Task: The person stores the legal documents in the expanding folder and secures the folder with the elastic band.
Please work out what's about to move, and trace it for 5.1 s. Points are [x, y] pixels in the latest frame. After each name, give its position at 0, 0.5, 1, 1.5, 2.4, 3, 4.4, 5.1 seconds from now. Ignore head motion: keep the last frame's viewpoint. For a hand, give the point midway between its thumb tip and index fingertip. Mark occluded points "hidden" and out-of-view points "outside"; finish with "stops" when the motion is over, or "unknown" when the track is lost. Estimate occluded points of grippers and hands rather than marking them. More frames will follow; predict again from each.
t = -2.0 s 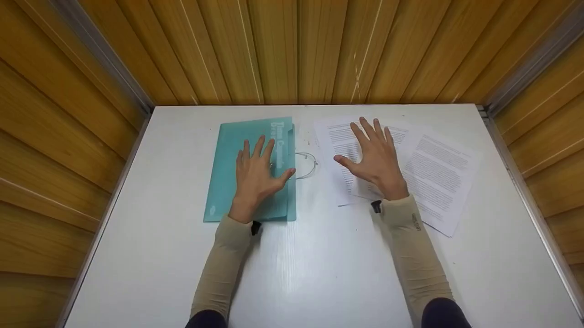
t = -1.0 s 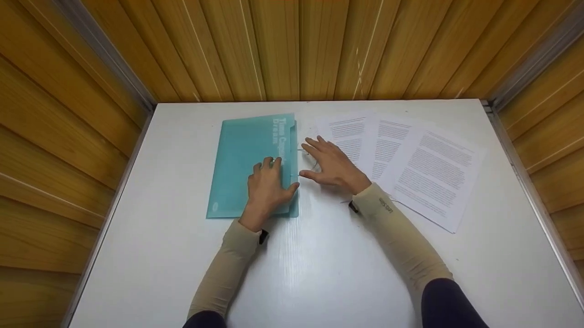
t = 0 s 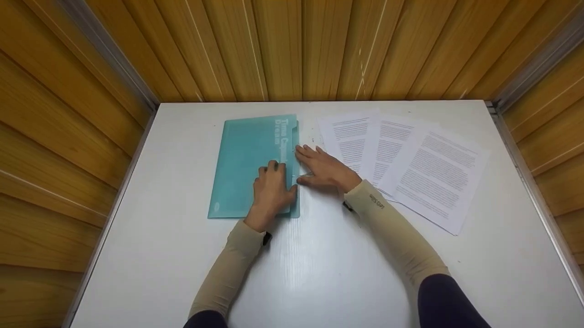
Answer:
left hand: [294, 177] [291, 180] [285, 184] [282, 184] [276, 177] [263, 168] [242, 158] [241, 157]

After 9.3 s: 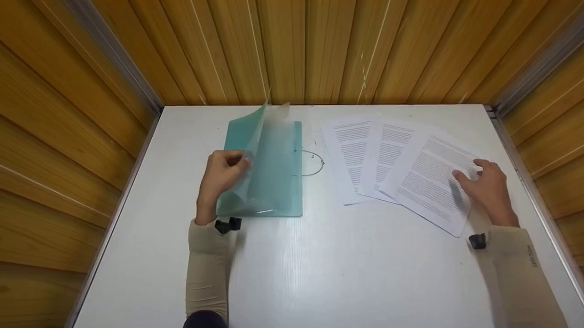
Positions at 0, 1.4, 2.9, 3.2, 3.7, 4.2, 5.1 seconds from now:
stack of printed documents: [440, 180] [440, 180] [439, 179] [440, 179] [440, 179] [440, 176] [430, 167]
right hand: [472, 169] [478, 178] [479, 179] [485, 178] [490, 178] [483, 179] [474, 171]

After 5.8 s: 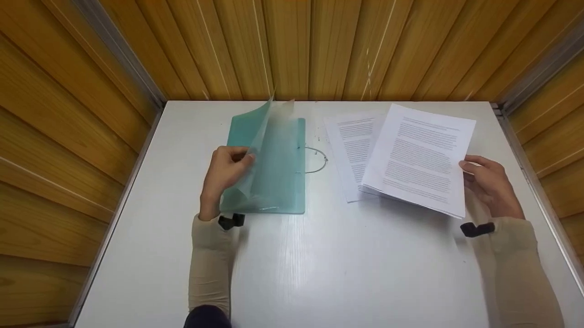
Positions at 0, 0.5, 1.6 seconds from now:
stack of printed documents: [422, 159] [408, 155] [383, 145]
right hand: [462, 162] [451, 157] [426, 140]

